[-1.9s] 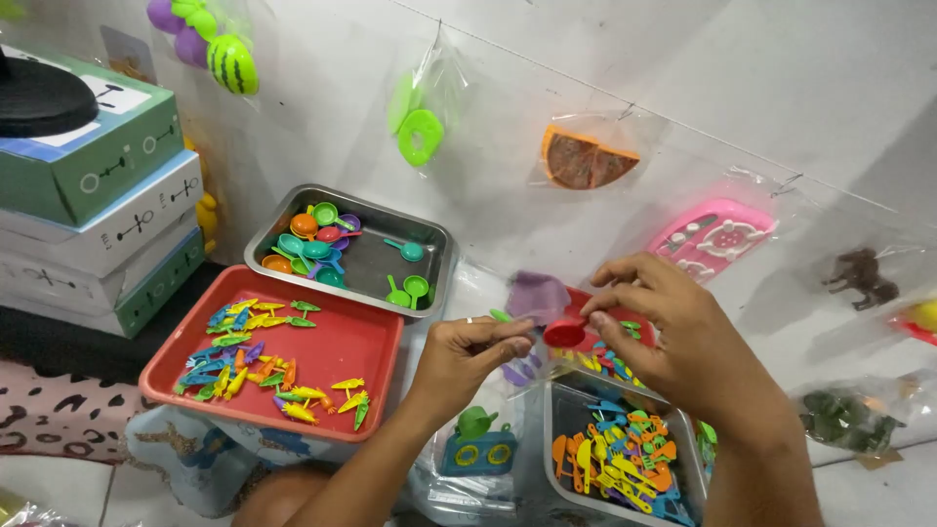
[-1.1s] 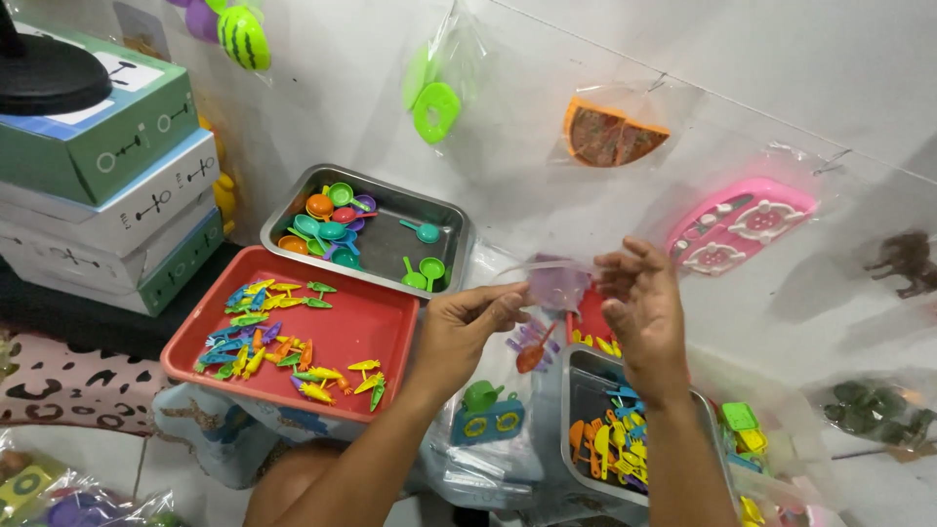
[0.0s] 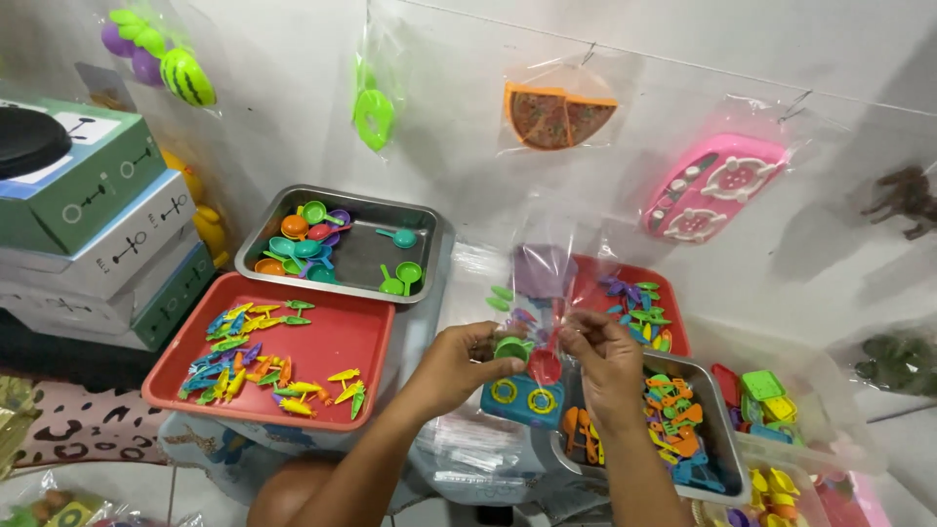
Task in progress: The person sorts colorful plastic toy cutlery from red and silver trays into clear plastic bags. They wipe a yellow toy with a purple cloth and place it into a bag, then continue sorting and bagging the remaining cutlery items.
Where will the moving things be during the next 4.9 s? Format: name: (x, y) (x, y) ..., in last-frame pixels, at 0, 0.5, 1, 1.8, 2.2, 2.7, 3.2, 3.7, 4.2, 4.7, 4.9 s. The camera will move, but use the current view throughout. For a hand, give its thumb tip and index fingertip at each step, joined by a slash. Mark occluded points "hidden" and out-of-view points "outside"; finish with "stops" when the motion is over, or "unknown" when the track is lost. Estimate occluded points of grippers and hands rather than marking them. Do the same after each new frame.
clear plastic bag with blue toy stove and green pot: (539, 325) (534, 322) (537, 333) (529, 352) (519, 333) (468, 333) (458, 341) (454, 334) (448, 328) (456, 348) (450, 349)
red toy pan: (545, 365) (537, 367) (539, 370) (539, 377) (533, 347) (480, 356) (468, 364) (460, 363) (450, 352) (455, 368) (450, 368)
purple toy cutlery set: (524, 321) (524, 321) (524, 321) (524, 321) (524, 321) (524, 321) (517, 349) (513, 346) (593, 289) (509, 242) (494, 244)
left hand: (522, 371)/(524, 340) (515, 370)/(515, 340) (522, 377)/(522, 349) (522, 381)/(520, 357) (516, 359)/(511, 332) (449, 289)/(465, 271) (459, 292)/(460, 285) (461, 294)/(465, 282) (469, 309)/(476, 292) (492, 330)/(488, 304) (489, 328)/(485, 303)
right hand: (567, 332)/(573, 312) (547, 339)/(565, 313) (561, 337)/(566, 323) (541, 350)/(545, 333) (535, 357)/(540, 316) (497, 371)/(508, 327) (513, 335)/(513, 315) (519, 335)/(521, 324) (632, 295)/(634, 279) (544, 236)/(552, 220) (529, 234)/(538, 222)

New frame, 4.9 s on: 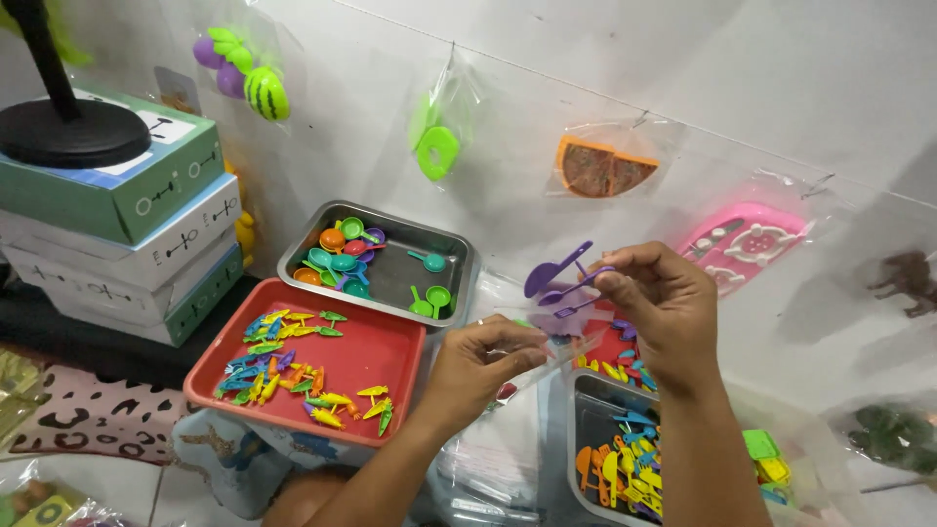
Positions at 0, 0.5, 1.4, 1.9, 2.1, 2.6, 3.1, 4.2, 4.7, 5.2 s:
clear plastic bag with blue toy stove and green pot: (507, 373) (506, 371) (506, 374) (504, 373) (506, 373) (505, 372) (511, 377) (523, 379) (548, 390) (541, 371)
red toy pan: (505, 391) (499, 391) (499, 393) (500, 395) (501, 397) (500, 394) (506, 404) (515, 397) (557, 434) (521, 412)
purple toy cutlery set: (565, 281) (552, 294) (552, 312) (548, 308) (550, 308) (545, 320) (553, 328) (583, 348) (598, 346) (570, 350)
left hand: (546, 358)/(542, 333) (539, 354)/(536, 329) (532, 352)/(533, 354) (529, 346)/(529, 345) (530, 352)/(534, 330) (521, 341)/(536, 320) (526, 364)/(539, 320) (544, 327)/(580, 322) (574, 398)/(580, 319) (534, 348)/(547, 339)
right hand: (601, 276)/(609, 267) (587, 278)/(591, 271) (583, 307)/(584, 293) (578, 304)/(580, 290) (582, 303)/(583, 291) (568, 321)/(571, 305) (562, 305)/(556, 295) (581, 353)/(578, 337) (602, 338)/(597, 322) (612, 332)/(619, 283)

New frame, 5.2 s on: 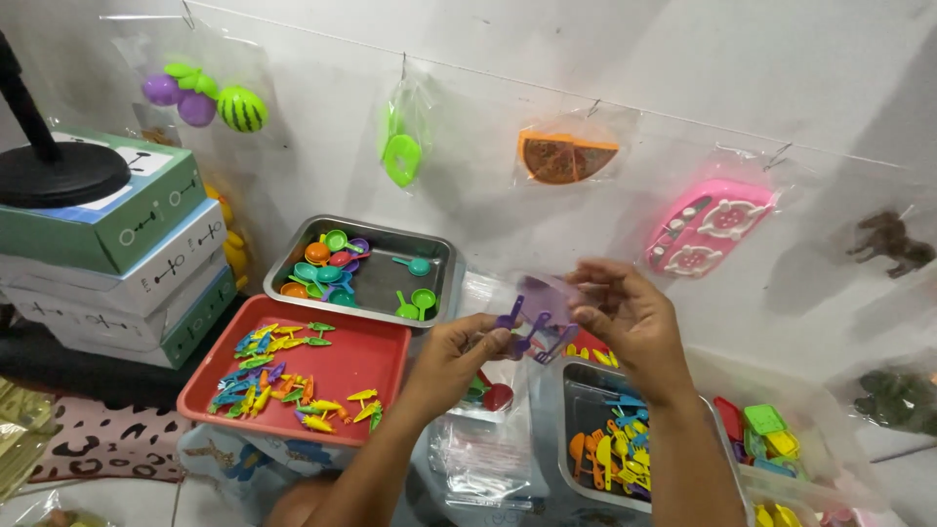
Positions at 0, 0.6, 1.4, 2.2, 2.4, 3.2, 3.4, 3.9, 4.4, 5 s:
clear plastic bag with blue toy stove and green pot: (512, 354) (521, 350) (536, 336) (523, 351) (522, 354) (539, 356) (545, 351) stops
red toy pan: (498, 395) (513, 388) hidden (522, 376) (521, 382) (545, 394) (546, 394) (549, 392) (551, 399) (555, 385)
purple toy cutlery set: (534, 331) (547, 333) (555, 333) (528, 355) (524, 365) (541, 355) (545, 353) (544, 359) (544, 368) (538, 367)
left hand: (505, 333)/(518, 324) (518, 340)/(527, 326) (525, 382)/(532, 344) (522, 329)/(536, 317) (522, 343)/(530, 311) (529, 385)/(526, 369) (527, 386)/(526, 371) (530, 386)/(526, 366) (534, 394)/(527, 363) (528, 352)/(539, 346)
right hand: (574, 310)/(578, 264) (550, 355)/(547, 341) (578, 341)/(572, 333) (554, 347)/(550, 333) (540, 358)/(538, 344) (548, 341)/(543, 343) (552, 336)/(548, 345) (566, 335)/(554, 348) (557, 342)/(551, 339) (561, 342)/(556, 331)

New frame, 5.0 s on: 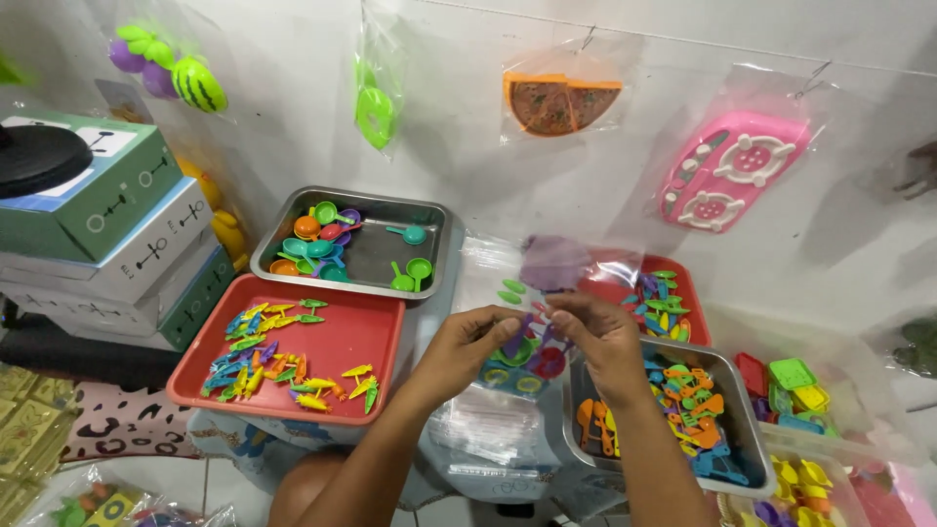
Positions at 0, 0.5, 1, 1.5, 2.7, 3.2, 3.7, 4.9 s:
left hand: (517, 328)/(531, 319) (523, 373)/(534, 325) (516, 371)/(525, 322) (522, 339)/(534, 316) (522, 370)/(529, 324) (520, 366)/(524, 327) (525, 369)/(524, 329) (527, 360)/(522, 319)
right hand: (554, 314)/(550, 301) (542, 317)/(541, 310) (556, 312)/(553, 299) (550, 312)/(546, 297) (540, 316)/(542, 313) (534, 326)/(536, 313) (556, 318)/(559, 303) (552, 325)/(555, 321)

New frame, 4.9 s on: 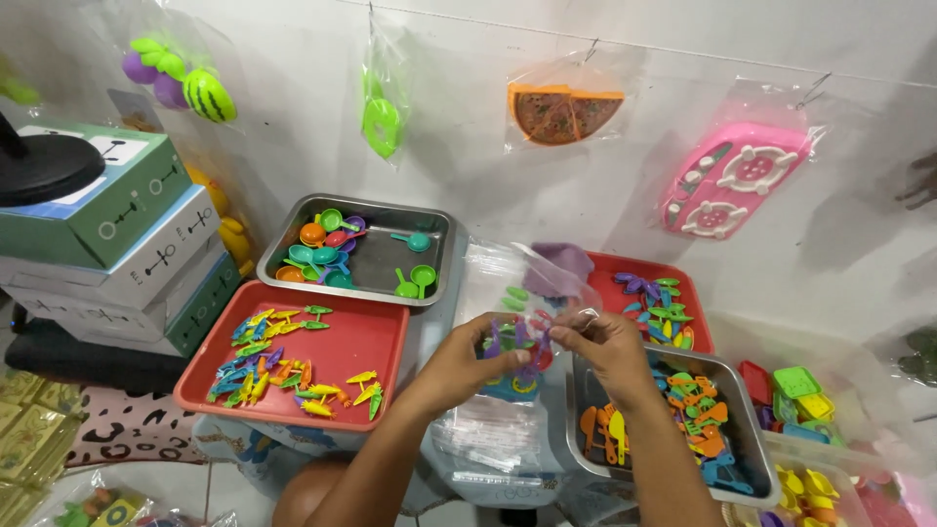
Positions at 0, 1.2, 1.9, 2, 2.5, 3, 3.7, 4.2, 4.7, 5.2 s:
clear plastic bag with blue toy stove and green pot: (524, 328) (505, 349) (481, 343) (476, 342) (464, 340) (461, 340) (465, 337) (462, 341) (457, 338) (455, 332)
red toy pan: (540, 354) (532, 373) (495, 354) (490, 354) (472, 349) (472, 355) (469, 371) (464, 368) (462, 363) (458, 348)
purple toy cutlery set: (514, 346) (505, 387) (481, 386) (476, 385) (458, 383) (457, 390) hidden hidden (452, 382) hidden
small red toy food pair: hidden hidden (535, 319) (535, 319) (533, 322) (534, 312) (506, 265) (488, 295) (449, 351) (451, 344)
left hand: (527, 364)/(522, 323) (497, 316)/(506, 281) (467, 297)/(471, 274) (467, 296)/(467, 270) (460, 290)/(466, 277) (457, 285)/(463, 273) (488, 320)/(485, 301) (476, 316)/(476, 296) (464, 304)/(469, 290) (463, 295)/(469, 286)
right hand: (551, 328)/(555, 325) (527, 348)/(515, 335) (555, 317)/(552, 293) (561, 317)/(563, 297) (534, 316)/(533, 308) (547, 317)/(543, 305) (527, 262)/(532, 252) (512, 289)/(510, 289) (521, 287)/(520, 265) (533, 294)/(533, 281)

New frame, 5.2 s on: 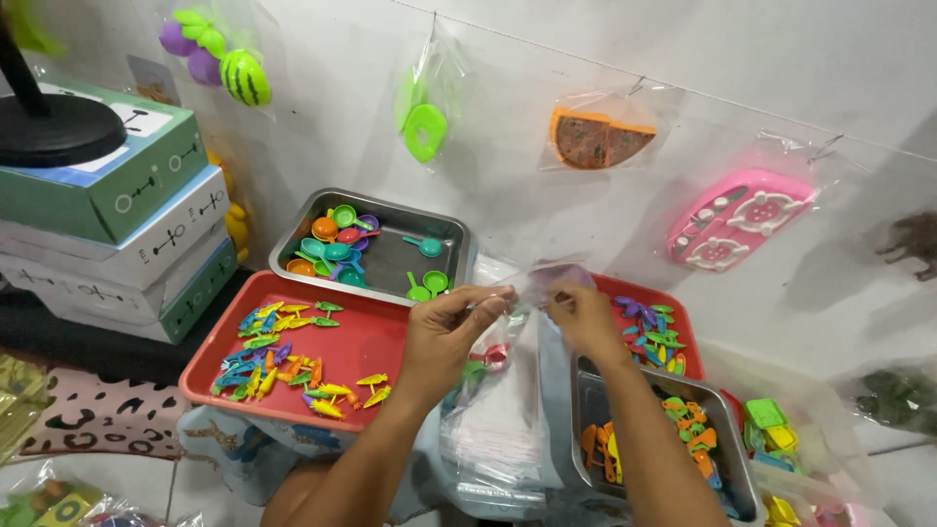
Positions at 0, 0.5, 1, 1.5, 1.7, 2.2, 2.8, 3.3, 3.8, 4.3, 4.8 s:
clear plastic bag with blue toy stove and green pot: (495, 340) (490, 331) (490, 341) (485, 355) (482, 357) (485, 350) (487, 342) (515, 347) (537, 355) (535, 341) (535, 344)
red toy pan: (496, 356) (496, 351) (495, 357) (496, 362) (493, 361) (495, 362) (492, 357) (521, 386) (554, 380) (548, 358) (550, 355)
purple toy cutlery set: hidden hidden hidden hidden hidden hidden hidden (507, 396) (529, 389) (524, 378) (526, 373)
small red toy food pair: (493, 351) (493, 346) (493, 352) (494, 356) (491, 358) (490, 356) (489, 353) (504, 376) (518, 361) (531, 349) (534, 346)
small green toy vegetable pair: (518, 310) (521, 301) (622, 276) (539, 276) (524, 293) (530, 292) (517, 292) (531, 335) (547, 366) (539, 358) (540, 355)
left hand: (506, 304)/(511, 296) (503, 297)/(508, 289) (503, 309)/(509, 288) (507, 316)/(512, 294) (513, 318)/(519, 302) (515, 319)/(514, 298) (499, 300)/(508, 296) (525, 312)/(532, 293) (545, 329)/(546, 294) (528, 322)/(533, 311) (522, 327)/(521, 314)
right hand: (544, 307)/(544, 295) (533, 313)/(536, 292) (643, 291)/(650, 262) (565, 288)/(552, 268) (549, 299)/(535, 285) (536, 289)/(532, 276) (533, 329)/(553, 236) (563, 339)/(560, 328) (569, 345)/(563, 335) (577, 344)/(573, 330) (574, 343)/(570, 328)

